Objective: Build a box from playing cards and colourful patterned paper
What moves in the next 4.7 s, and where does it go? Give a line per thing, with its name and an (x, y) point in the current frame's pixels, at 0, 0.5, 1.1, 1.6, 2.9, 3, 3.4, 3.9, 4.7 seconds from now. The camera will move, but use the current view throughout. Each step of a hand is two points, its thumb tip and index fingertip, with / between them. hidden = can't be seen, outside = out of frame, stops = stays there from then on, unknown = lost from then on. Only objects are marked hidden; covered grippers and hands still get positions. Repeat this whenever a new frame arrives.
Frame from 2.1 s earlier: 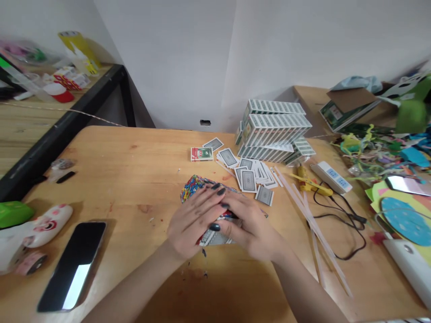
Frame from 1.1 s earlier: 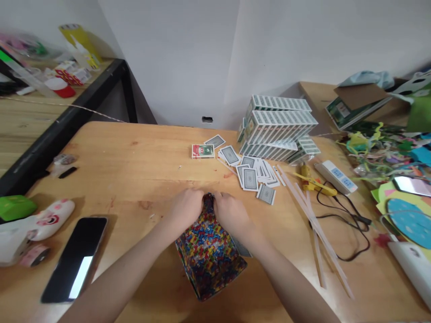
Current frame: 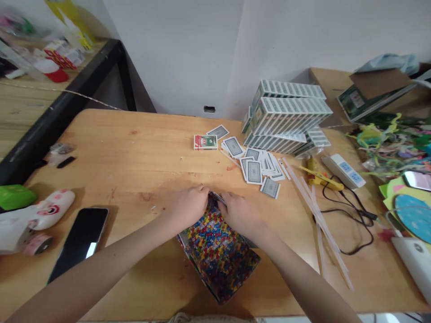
playing-card box lined with colourful patterned paper: (217, 249) (221, 252) (221, 253) (222, 254) (220, 256) (220, 256) (220, 257) (222, 256) (235, 222)
left hand: (205, 197)/(206, 199) (205, 200)/(213, 199) (203, 205)/(212, 201) (202, 206)/(213, 201) (206, 206)/(211, 201) (207, 205)/(211, 201) (207, 205)/(211, 201) (206, 208)/(210, 203) (201, 197)/(200, 189)
right hand: (220, 201)/(221, 205) (215, 211)/(210, 205) (216, 214)/(210, 204) (215, 215)/(210, 206) (224, 211)/(218, 205) (226, 213)/(219, 206) (227, 214)/(219, 207) (223, 213)/(215, 206) (221, 210)/(213, 196)

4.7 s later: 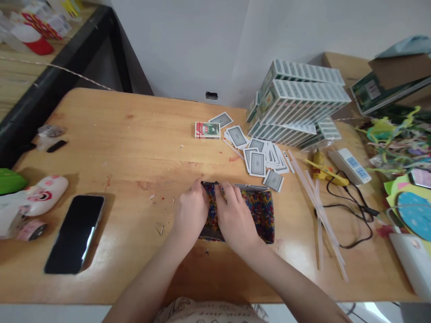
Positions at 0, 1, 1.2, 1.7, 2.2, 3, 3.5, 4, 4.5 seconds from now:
left hand: (201, 187)/(200, 180) (201, 190)/(205, 184) (200, 190)/(204, 185) (204, 191)/(208, 182) (205, 195)/(214, 189) (204, 196)/(213, 192) (206, 182)/(210, 183) (217, 181)/(220, 184) (215, 192)/(216, 191)
right hand: (222, 202)/(213, 187) (220, 190)/(215, 193) (220, 188)/(213, 191) (218, 185)/(210, 181) (227, 185)/(220, 188) (219, 183)/(215, 186) (221, 184)/(219, 186) (229, 196)/(220, 190) (230, 199)/(220, 197)

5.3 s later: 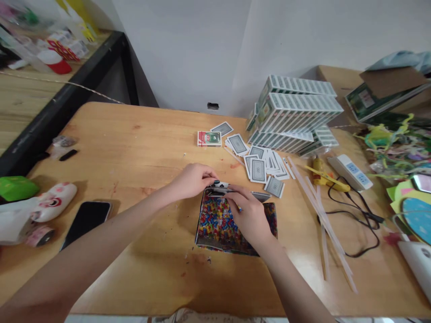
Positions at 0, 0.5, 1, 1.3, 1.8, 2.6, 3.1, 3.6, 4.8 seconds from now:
playing-card box lined with colourful patterned paper: (237, 221) (237, 221) (238, 224) (238, 225) (238, 225) (237, 228) stops
left hand: (214, 179)/(218, 182) (209, 184)/(212, 184) (205, 206)/(206, 193) (206, 209)/(209, 198) (209, 201)/(213, 194) (206, 200)/(214, 197) (206, 201)/(213, 196) (206, 201)/(213, 197) (210, 204)/(218, 200)
right hand: (231, 199)/(223, 198) (226, 196)/(220, 187) (220, 195)/(218, 196) (222, 195)/(217, 194) (220, 196)/(217, 200) (228, 186)/(220, 188) (229, 191)/(219, 194) (231, 190)/(221, 195) (223, 195)/(223, 200)

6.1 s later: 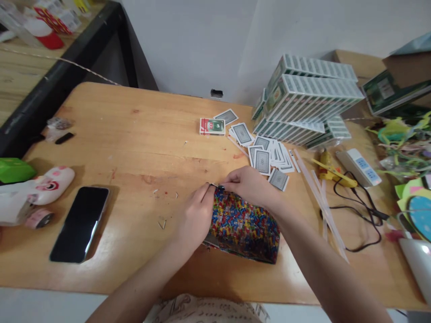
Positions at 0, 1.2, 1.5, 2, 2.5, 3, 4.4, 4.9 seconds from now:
playing-card box lined with colourful patterned paper: (241, 223) (242, 224) (243, 224) (242, 223) (241, 226) (237, 225) (236, 224) (240, 211)
left hand: (210, 197)/(215, 188) (212, 196)/(217, 187) (211, 196)/(217, 189) (211, 196)/(214, 190) (209, 192)/(210, 187) (214, 186)/(214, 188) (224, 188)/(227, 191) (212, 183)/(216, 186)
right hand: (225, 186)/(222, 191) (226, 182)/(220, 183) (224, 183)/(220, 186) (225, 183)/(220, 186) (222, 183)/(219, 185) (226, 181)/(224, 185) (235, 194)/(233, 200) (230, 185)/(223, 186)

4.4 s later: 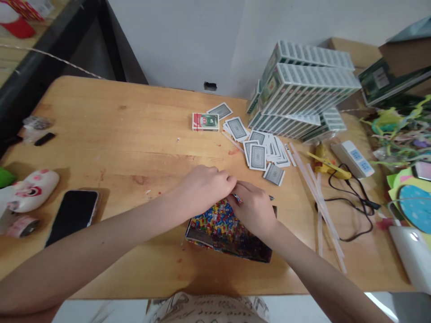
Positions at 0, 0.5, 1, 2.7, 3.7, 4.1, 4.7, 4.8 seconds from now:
playing-card box lined with colourful patterned paper: (232, 223) (236, 209) (235, 209) (236, 208) (234, 215) (234, 215) (236, 234) (237, 233)
left hand: (218, 186)/(222, 190) (206, 181)/(211, 184) (208, 178)/(217, 175) (207, 181)/(213, 182) (198, 198)/(200, 181) (199, 194)/(202, 182) (203, 193)/(211, 178) (203, 194)/(211, 179)
right hand: (230, 192)/(229, 197) (225, 182)/(218, 184) (222, 179)/(221, 183) (218, 177)/(217, 180) (218, 184)/(214, 184) (215, 185)/(212, 186) (217, 192)/(213, 193) (217, 194)/(214, 194)

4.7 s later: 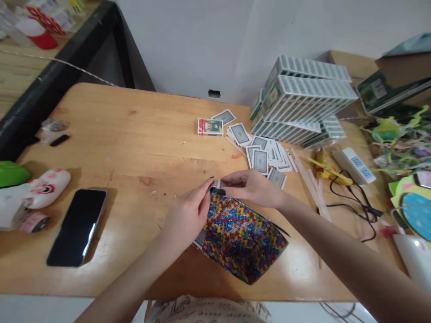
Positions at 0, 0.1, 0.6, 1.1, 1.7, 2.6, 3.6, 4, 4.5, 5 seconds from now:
playing-card box lined with colourful patterned paper: (239, 234) (240, 234) (241, 235) (240, 239) (235, 243) (234, 242) (233, 244) (230, 244) (225, 241) (223, 223)
left hand: (207, 194)/(216, 181) (208, 195)/(216, 182) (209, 197)/(218, 184) (208, 201)/(220, 187) (211, 198)/(219, 197) (212, 195)/(219, 195) (212, 201)/(222, 194) (209, 205)/(223, 201) (206, 196)/(211, 193) (200, 186)/(204, 182)
right hand: (221, 194)/(218, 195) (221, 196)/(218, 196) (224, 194)/(221, 196) (224, 199)/(218, 197) (222, 203)/(218, 202) (222, 202)/(217, 200) (224, 199)/(216, 197) (222, 204)/(217, 202) (220, 200)/(222, 203) (227, 193)/(228, 198)

